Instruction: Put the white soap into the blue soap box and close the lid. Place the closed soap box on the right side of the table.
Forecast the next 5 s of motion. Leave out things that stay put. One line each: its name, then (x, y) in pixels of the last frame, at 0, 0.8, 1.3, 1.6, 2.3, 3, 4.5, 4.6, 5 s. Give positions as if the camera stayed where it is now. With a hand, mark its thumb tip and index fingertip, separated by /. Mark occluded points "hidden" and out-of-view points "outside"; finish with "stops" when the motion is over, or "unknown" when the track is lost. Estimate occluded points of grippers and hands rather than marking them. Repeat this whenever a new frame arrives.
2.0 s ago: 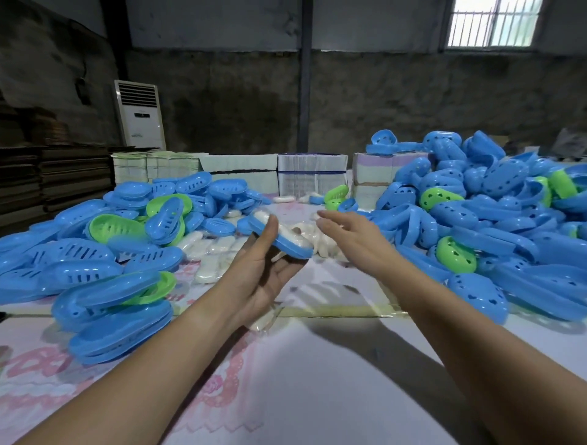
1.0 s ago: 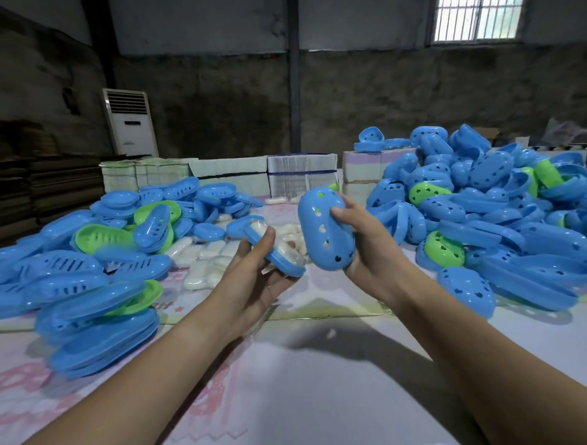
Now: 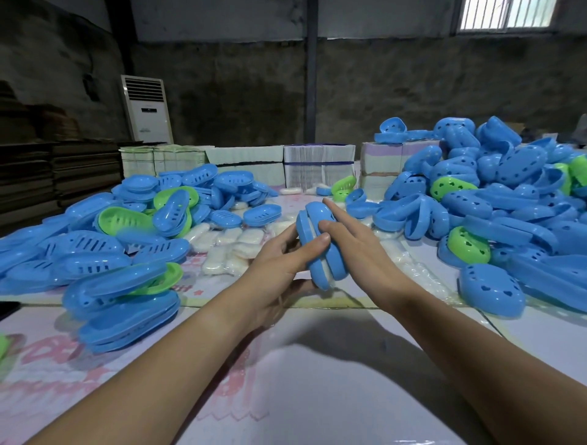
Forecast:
blue slotted soap box base: (310, 251) (293, 251) (291, 245) (288, 245) (293, 248) (294, 246) hidden hidden outside
blue perforated soap box lid: (327, 237) (306, 245) (301, 238) (299, 239) (305, 243) (304, 241) hidden hidden outside
left hand: (332, 238)/(332, 223) (302, 211)/(311, 214) (284, 205)/(303, 214) (275, 206)/(299, 212) (297, 217)/(303, 212) (287, 206)/(305, 206) unknown
right hand: (322, 218)/(323, 190) (301, 239)/(300, 209) (295, 237)/(296, 207) (295, 236)/(296, 204) (301, 226)/(290, 221) (298, 227)/(298, 203) unknown

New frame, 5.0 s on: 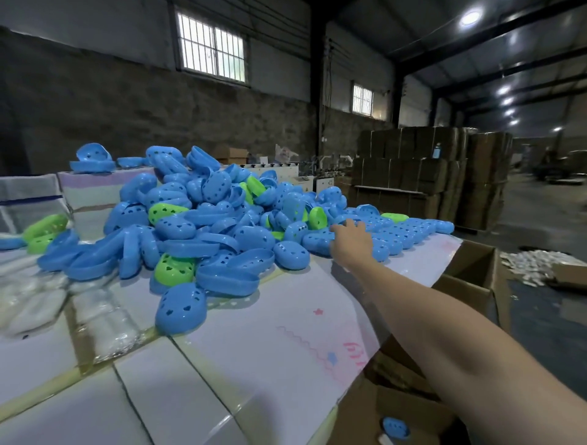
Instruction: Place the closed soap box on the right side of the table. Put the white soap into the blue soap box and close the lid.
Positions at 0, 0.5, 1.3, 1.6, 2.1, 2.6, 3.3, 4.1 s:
white soap bar: hidden hidden hidden hidden hidden hidden (65, 295) outside

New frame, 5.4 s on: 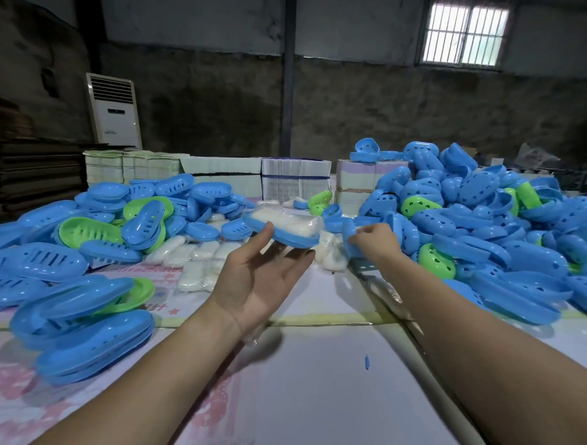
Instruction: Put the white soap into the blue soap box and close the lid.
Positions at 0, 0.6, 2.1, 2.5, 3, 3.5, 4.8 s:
blue slotted soap box base: (281, 235) (279, 246) (280, 240) (278, 242) (277, 242) (278, 249) (290, 250)
white soap bar: (286, 221) (286, 235) (286, 233) (287, 234) (282, 232) (279, 238) hidden
blue perforated soap box lid: (360, 234) (317, 204) (303, 240) (307, 233) (302, 240) stops
left hand: (286, 233)/(302, 222) (287, 243)/(284, 227) (298, 246)/(298, 227) (292, 240)/(296, 226) (293, 251)/(297, 224) (293, 264)/(294, 224) (302, 250)/(287, 210)
right hand: (358, 242)/(360, 248) (342, 227)/(333, 202) (300, 241)/(301, 211) (305, 233)/(310, 211) (299, 244)/(302, 210) (296, 251)/(297, 212) (298, 251)/(298, 214)

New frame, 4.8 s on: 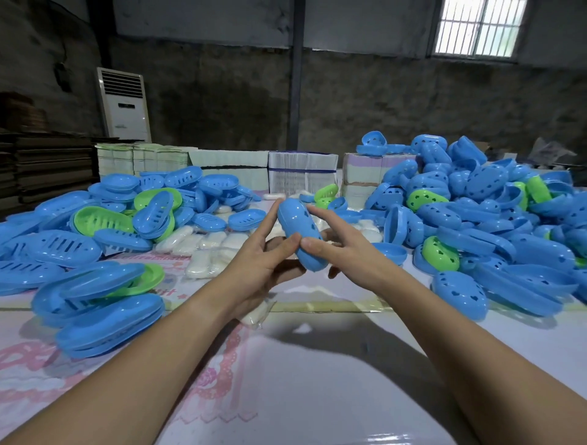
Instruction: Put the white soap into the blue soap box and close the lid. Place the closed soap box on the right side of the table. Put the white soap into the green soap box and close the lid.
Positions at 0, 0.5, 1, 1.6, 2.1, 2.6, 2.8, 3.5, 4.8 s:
blue slotted soap box base: (293, 239) (463, 248) hidden hidden hidden outside outside hidden hidden
blue perforated soap box lid: (304, 232) (468, 237) hidden hidden hidden outside outside hidden hidden
left hand: (305, 238)/(291, 201) (309, 233)/(307, 213) unknown
right hand: (301, 238)/(302, 203) (461, 248)/(471, 224) unknown

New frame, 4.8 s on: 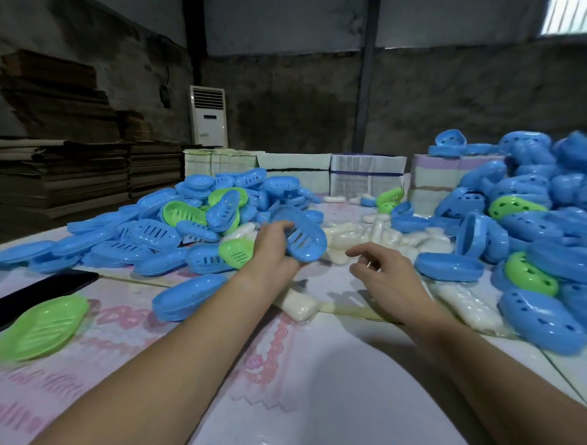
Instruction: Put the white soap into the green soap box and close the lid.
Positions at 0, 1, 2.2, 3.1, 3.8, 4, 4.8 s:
blue slotted soap box base: (299, 234) (316, 237) (339, 249) (330, 238) (333, 244) (334, 243) (343, 256)
white soap bar: hidden hidden (349, 234) (338, 230) (340, 235) (340, 237) (351, 250)
blue perforated soap box lid: (449, 267) (449, 267) (449, 267) (449, 267) (395, 224) (370, 225) (364, 234)
left hand: (298, 225)/(302, 218) (296, 217)/(314, 213) (337, 230)/(336, 221) (324, 216)/(332, 215) (328, 223)/(335, 223) (330, 223)/(331, 218) (345, 231)/(352, 226)
right hand: (354, 266)/(344, 257) (387, 269)/(395, 269) (346, 236)/(363, 236) (400, 246)/(391, 226) (393, 227)/(411, 194) (383, 216)/(377, 207) (360, 224)/(355, 209)

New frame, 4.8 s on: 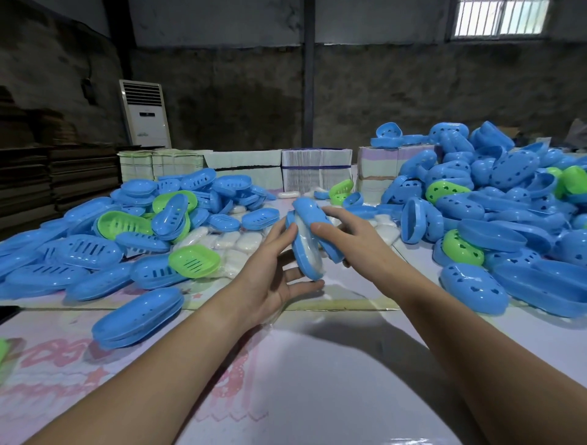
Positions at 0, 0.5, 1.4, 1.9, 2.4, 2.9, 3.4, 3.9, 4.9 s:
blue slotted soap box base: (301, 251) (300, 247) (306, 256) (306, 254) (302, 251) (303, 242) hidden hidden outside
blue perforated soap box lid: (318, 228) (309, 238) (318, 248) (314, 247) (308, 245) (312, 235) hidden hidden outside
left hand: (300, 227)/(307, 220) (300, 228)/(294, 214) (304, 230)/(314, 226) (300, 224)/(310, 225) (295, 223)/(304, 220) (299, 220)/(302, 210) unknown
right hand: (314, 218)/(309, 204) (302, 227)/(305, 209) (302, 233)/(304, 210) (300, 224)/(305, 216) (298, 218)/(303, 211) (292, 238)/(307, 198) unknown

